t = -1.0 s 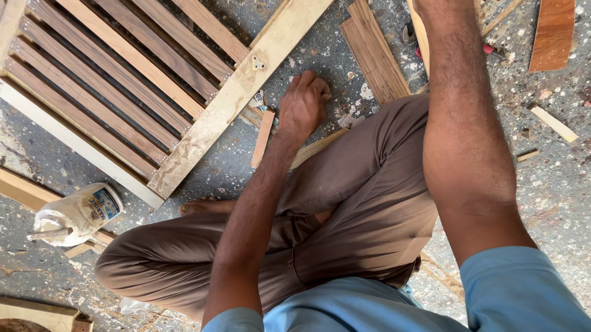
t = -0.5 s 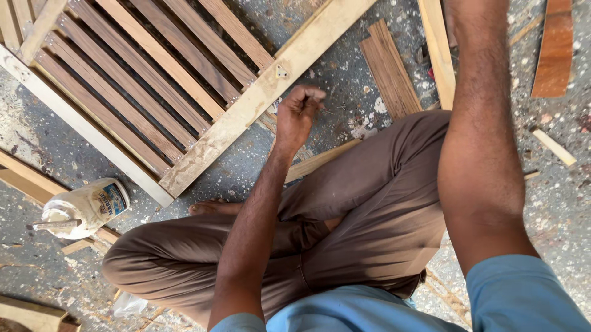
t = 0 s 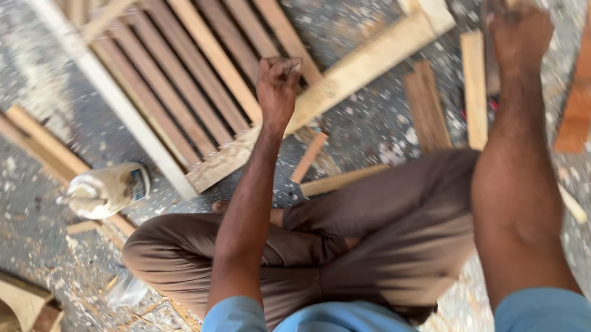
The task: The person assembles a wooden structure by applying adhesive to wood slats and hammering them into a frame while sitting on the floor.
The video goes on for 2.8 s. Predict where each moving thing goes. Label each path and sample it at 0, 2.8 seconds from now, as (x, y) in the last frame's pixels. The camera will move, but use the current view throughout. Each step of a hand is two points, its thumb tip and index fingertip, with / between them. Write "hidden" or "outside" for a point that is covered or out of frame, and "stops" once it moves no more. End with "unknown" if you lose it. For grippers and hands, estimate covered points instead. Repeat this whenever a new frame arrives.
hammer with wooden handle: (493, 46) outside
left hand: (297, 68)/(296, 58) outside
right hand: (496, 25)/(509, 11) outside

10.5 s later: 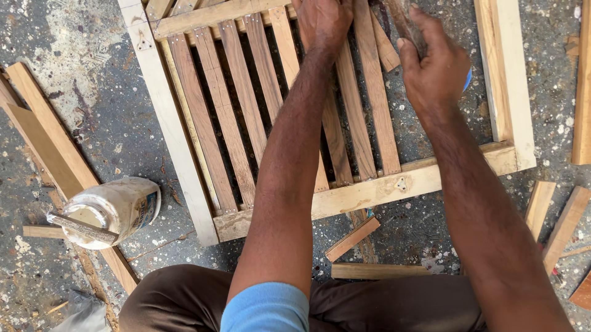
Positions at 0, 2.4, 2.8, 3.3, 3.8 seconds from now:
hammer with wooden handle: (402, 18) (410, 36) (413, 29) (518, 124) (534, 217)
right hand: (405, 41)/(415, 14) (412, 45)/(416, 25) (417, 37)/(421, 33) (517, 103)/(519, 111) (581, 184)/(565, 182)

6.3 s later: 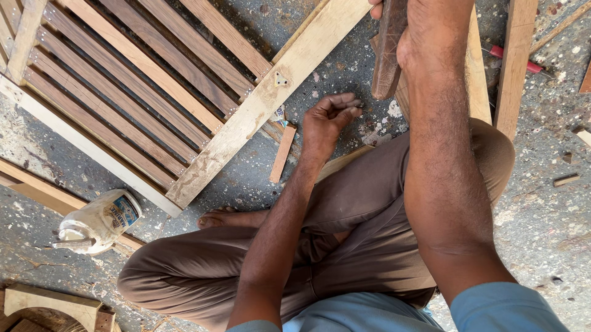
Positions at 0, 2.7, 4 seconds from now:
hammer with wooden handle: (391, 39) outside outside
left hand: (353, 111)/(354, 97) outside unknown

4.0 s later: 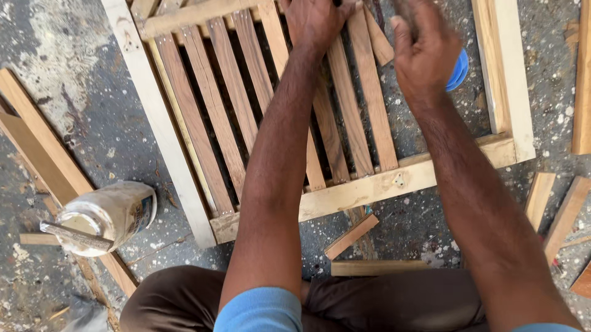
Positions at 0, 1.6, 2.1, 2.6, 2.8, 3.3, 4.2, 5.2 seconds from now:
hammer with wooden handle: (404, 14) (399, 35) (483, 94) (568, 154) outside (590, 151) (562, 172) (562, 172)
round blue plastic lid: (457, 69) (457, 69) (457, 69) (457, 69) (457, 69) (457, 69) (440, 63) (461, 60)
short brown wooden slat: (379, 39) (379, 39) (379, 39) (379, 39) (379, 39) (379, 39) (378, 27) (428, 34)
right hand: (396, 27)/outside (396, 32)/(406, 25) (400, 26)/(403, 31) (556, 169)/(580, 150) outside (573, 155)/outside (377, 51)/(392, 29) (454, 92)/(460, 87)

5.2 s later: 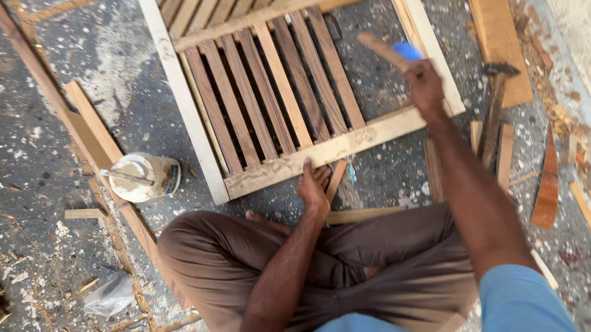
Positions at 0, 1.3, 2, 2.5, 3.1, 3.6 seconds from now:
white glue jar: (144, 177) (144, 177) (148, 180) (130, 172) (320, 140) (298, 138)
thin glue applicator stick: (127, 177) (127, 177) (127, 182) (110, 175) (334, 147) (367, 147)
round blue plastic lid: (407, 53) (521, 124) stops
short brown wooden slat: (386, 52) (340, 105) (337, 126) stops
left hand: (307, 162)/(315, 165) (201, 189)/(204, 188) (179, 200)/(111, 204) (165, 202)/(106, 189) (333, 177)/(302, 140) (330, 167)/(302, 141)
right hand: (407, 70)/(410, 68) (383, 147)/(385, 129) (384, 155)/(386, 136) (390, 155)/(390, 143) (381, 169)/(380, 156) (383, 163)/(383, 147)

